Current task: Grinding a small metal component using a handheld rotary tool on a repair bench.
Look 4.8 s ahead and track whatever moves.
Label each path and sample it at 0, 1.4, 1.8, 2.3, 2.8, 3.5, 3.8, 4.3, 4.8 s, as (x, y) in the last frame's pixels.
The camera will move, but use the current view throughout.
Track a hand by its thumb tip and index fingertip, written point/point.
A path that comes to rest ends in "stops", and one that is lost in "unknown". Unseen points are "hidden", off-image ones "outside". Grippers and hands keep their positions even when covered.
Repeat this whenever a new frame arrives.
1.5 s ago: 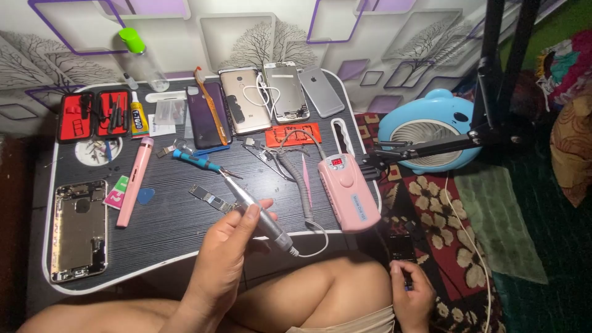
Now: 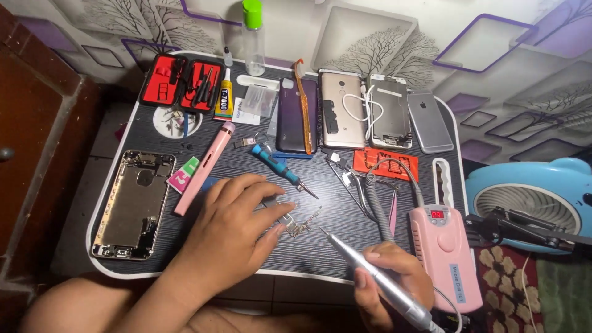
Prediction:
silver rotary tool handpiece: (381, 282) (340, 279) (338, 280) (339, 280) (339, 279) (338, 279) (338, 279) (338, 281) (345, 275)
left hand: (280, 229)/(290, 209) (285, 225)/(289, 217) (283, 228)/(288, 220) (283, 228)/(288, 220) (284, 228)/(289, 220) (284, 229)/(289, 221) (284, 228)/(289, 220) (284, 229)/(289, 221) (278, 226)/(289, 215)
right hand: (359, 271)/(368, 258) (309, 257)/(318, 250) (308, 253)/(317, 248) (308, 253)/(317, 249) (308, 254)/(318, 248) (307, 254)/(316, 248) (307, 254)/(316, 250) (308, 258)/(317, 253) (317, 251)/(326, 246)

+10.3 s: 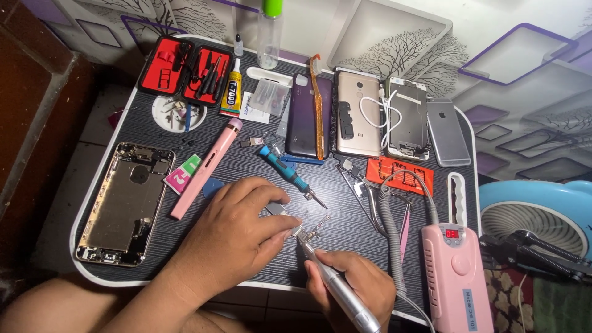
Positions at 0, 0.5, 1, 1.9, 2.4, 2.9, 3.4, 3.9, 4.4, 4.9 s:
silver rotary tool handpiece: (340, 290) (341, 292) (342, 292) (343, 294) (343, 293) (363, 290) (332, 293) (331, 296) (327, 294) (326, 292)
right hand: (308, 262)/(320, 256) (307, 263)/(319, 257) (309, 264)/(321, 258) (313, 263)/(323, 259) (312, 263)/(323, 259) (335, 262)/(342, 256) (306, 270)/(315, 265) (306, 267)/(315, 263) stops

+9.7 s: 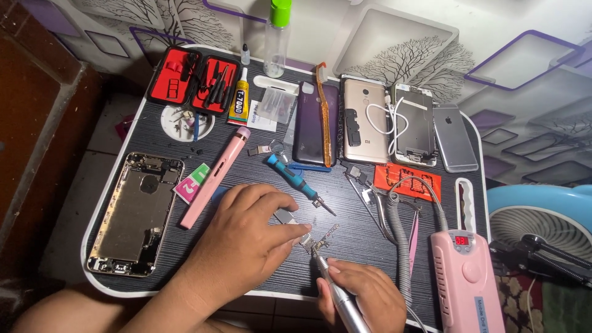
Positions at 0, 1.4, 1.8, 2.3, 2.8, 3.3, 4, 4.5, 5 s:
silver rotary tool handpiece: (340, 300) (342, 299) (341, 299) (343, 307) (343, 313) (349, 316) (350, 314) stops

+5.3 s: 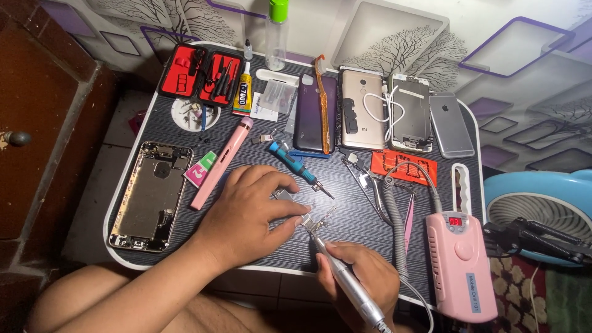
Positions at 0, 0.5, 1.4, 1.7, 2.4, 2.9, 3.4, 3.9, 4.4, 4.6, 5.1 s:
silver rotary tool handpiece: (350, 281) (348, 281) (351, 283) (353, 278) (351, 276) (350, 276) (349, 275) (351, 277) (352, 276) (355, 275) (362, 271)
right hand: (319, 253)/(331, 253) (316, 254)/(328, 254) (320, 254)/(331, 252) (325, 252)/(336, 246) (322, 253)/(336, 244) (322, 255)/(334, 243) (322, 253)/(334, 243) (324, 253)/(336, 245) (326, 255)/(336, 247) (329, 251)/(338, 243) (331, 251)/(340, 243)

